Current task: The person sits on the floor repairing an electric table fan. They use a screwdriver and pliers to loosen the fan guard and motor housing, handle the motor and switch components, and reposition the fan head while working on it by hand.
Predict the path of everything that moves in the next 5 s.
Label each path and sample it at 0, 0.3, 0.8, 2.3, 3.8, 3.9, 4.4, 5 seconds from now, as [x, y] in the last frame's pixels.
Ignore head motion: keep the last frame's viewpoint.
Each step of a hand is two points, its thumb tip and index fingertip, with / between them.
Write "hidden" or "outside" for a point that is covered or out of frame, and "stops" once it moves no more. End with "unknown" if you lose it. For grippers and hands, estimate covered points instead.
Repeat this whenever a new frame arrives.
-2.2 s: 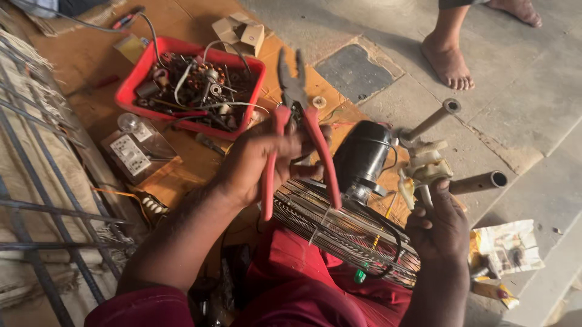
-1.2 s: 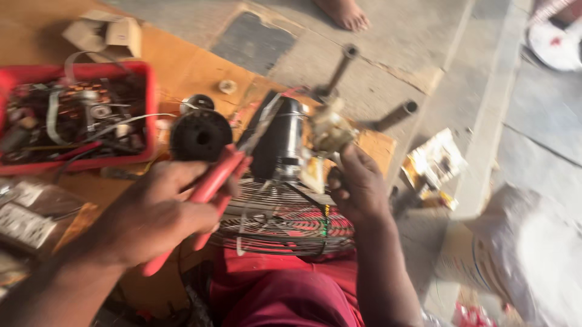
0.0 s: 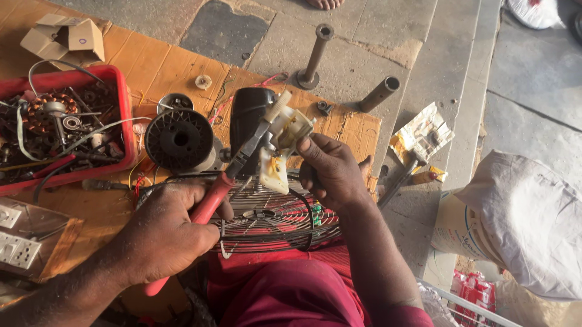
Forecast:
red-handled pliers: [221, 186] [213, 186] [213, 185] [207, 186] [201, 188] stops
white plastic gearbox housing: [285, 138] [273, 136] [272, 133] [266, 129] [256, 128] stops
white plastic knob pin: hidden [305, 152] [301, 145] [298, 140] [294, 136] [289, 134] [290, 134] [294, 137]
left hand: [216, 230]/[220, 215] [206, 230]/[215, 216] [206, 229]/[215, 217] [203, 228]/[210, 216] [201, 229]/[207, 222] stops
right hand: [307, 140]/[294, 148] [329, 140]/[303, 143] [315, 149]/[302, 163] [308, 147]/[305, 144] [306, 143]/[307, 142] [310, 137]/[304, 149] [313, 135]/[306, 149] [318, 120]/[300, 153]

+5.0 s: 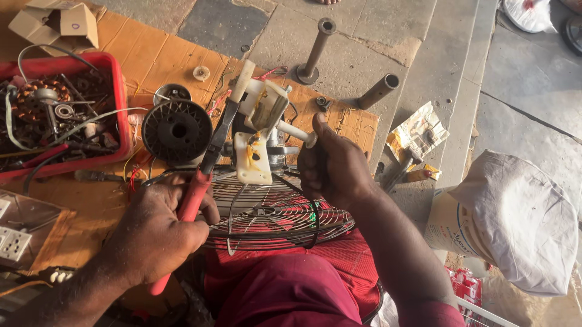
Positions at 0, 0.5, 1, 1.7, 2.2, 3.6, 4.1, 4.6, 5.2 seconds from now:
red-handled pliers: [201, 180] [202, 179] [201, 180] [208, 179] [207, 179] outside [111, 185] [100, 221] [3, 298]
white plastic gearbox housing: [257, 121] [258, 119] [258, 119] [261, 118] [261, 118] [9, 93] hidden hidden hidden
white plastic knob pin: [296, 133] [298, 132] [297, 132] [301, 132] [301, 132] [311, 172] [319, 149] [323, 148] [270, 136]
black table fan with wire guard: [258, 183] [258, 183] [258, 183] [258, 183] [258, 183] [258, 183] [258, 183] [231, 200] [203, 231]
left hand: [199, 225]/[206, 219] [201, 226]/[208, 220] [204, 222]/[208, 220] [204, 223]/[209, 219] [205, 223]/[209, 218] [22, 139]/[22, 125] [142, 219]/[136, 202] [140, 251]/[130, 222] [89, 311]/[109, 295]
right hand: [321, 116]/[302, 149] [325, 121]/[303, 152] [329, 122]/[301, 143] [307, 145]/[311, 133] [313, 135]/[311, 129] [322, 180]/[325, 173] [324, 175]/[333, 151] [333, 165]/[335, 151] [278, 145]/[279, 131]

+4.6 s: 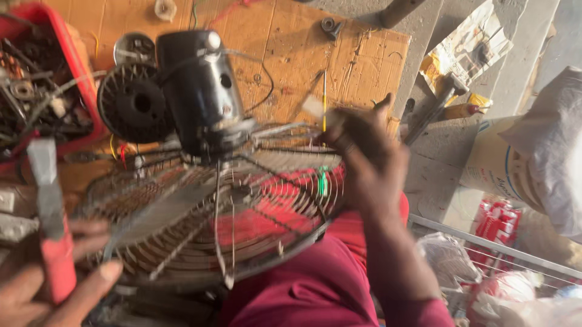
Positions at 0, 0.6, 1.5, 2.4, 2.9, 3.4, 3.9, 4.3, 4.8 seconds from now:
red-handled pliers: [55, 238] [12, 299] [9, 292] [125, 65] [151, 75] [125, 70] [121, 73] [131, 72] [134, 72]
white plastic knob pin: [318, 111] [246, 100] [229, 98] [222, 145] [226, 144] [244, 104] [233, 125] [233, 176] [250, 180]
black table fan with wire guard: [218, 177] [206, 199] [203, 196] [209, 192] [216, 192] [205, 191] [204, 188] [209, 186] [210, 186]
left hand: [113, 260]/[95, 229] [102, 295]/[119, 276] [94, 259]/[82, 246] [167, 99]/[149, 81] [187, 114]/[160, 115] [168, 113]/[141, 105] [162, 116]/[136, 100] [170, 114]/[144, 113] [173, 115]/[153, 104]
right hand: [333, 134]/[337, 112] [259, 111]/[257, 91] [232, 108]/[239, 90] [241, 148]/[232, 127] [242, 136]/[229, 128] [260, 114]/[254, 101] [246, 113]/[232, 111] [233, 156]/[222, 102] [238, 158]/[219, 104]

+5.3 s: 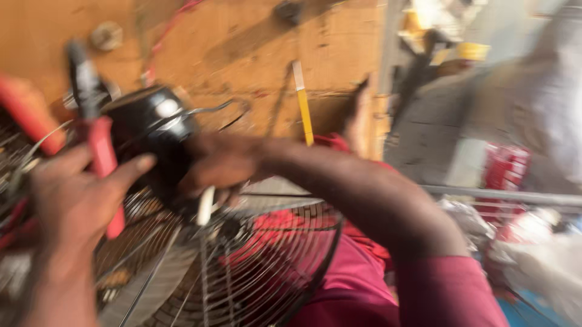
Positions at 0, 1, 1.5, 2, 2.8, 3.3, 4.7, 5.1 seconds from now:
red-handled pliers: [96, 134] hidden hidden hidden [116, 120] [106, 128] [103, 134] [93, 130]
white plastic knob pin: [206, 205] hidden hidden hidden [239, 175] [242, 186] [212, 160] [266, 126]
black table fan with wire guard: [200, 223] hidden hidden hidden [216, 213] [209, 213] [207, 223] [208, 219]
right hand: [183, 195]/[191, 194] [173, 162]/[183, 156] [190, 128]/[193, 122] [183, 157]/[182, 134] [224, 145]/[222, 127] [225, 158]/[219, 138] [199, 147]/[202, 126] [258, 131]/[259, 122]

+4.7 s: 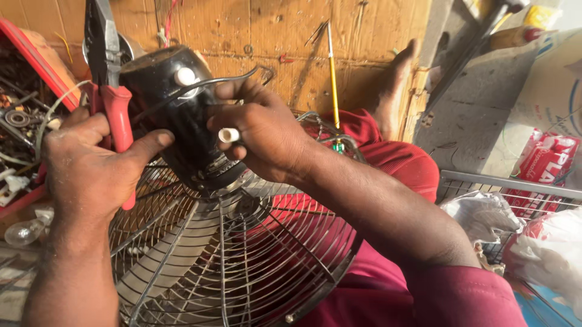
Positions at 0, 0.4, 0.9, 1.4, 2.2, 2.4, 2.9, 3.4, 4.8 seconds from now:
red-handled pliers: [113, 100] [102, 96] [106, 95] [120, 87] [138, 75] [139, 69] [145, 67] [144, 61] hidden
white plastic knob pin: [228, 135] [288, 99] [216, 112] [215, 106] hidden hidden hidden hidden hidden
black table fan with wire guard: [221, 200] [222, 195] [221, 195] [226, 195] [227, 197] [236, 185] [232, 187] [240, 178] hidden
left hand: [165, 140]/[131, 142] [157, 134]/[126, 134] [161, 133]/[123, 139] [172, 128]/[137, 125] [189, 109]/[156, 108] [192, 109]/[156, 108] [196, 105]/[159, 102] [199, 103]/[164, 83] unknown
right hand: [214, 121]/[218, 96] [279, 104]/[280, 94] [221, 128]/[211, 106] [218, 119]/[219, 101] [201, 123]/[223, 93] [236, 94]/[272, 111] [215, 100]/[236, 85] [237, 72]/[260, 77] [264, 49]/[266, 25]

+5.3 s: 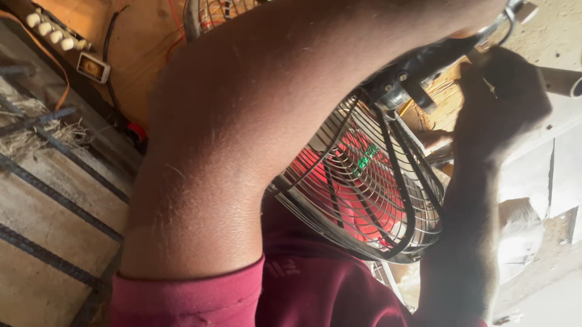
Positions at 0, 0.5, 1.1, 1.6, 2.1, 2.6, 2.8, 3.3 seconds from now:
black table fan with wire guard: hidden [344, 125] [342, 113] [336, 108] [334, 104] stops
right hand: [468, 62]/[490, 49] [453, 67]/[489, 41] [440, 57]/[458, 60] [426, 50]/[437, 54] [427, 44]/[434, 52] [431, 41]/[433, 49] [430, 40]/[422, 56] [429, 45]/[425, 55]

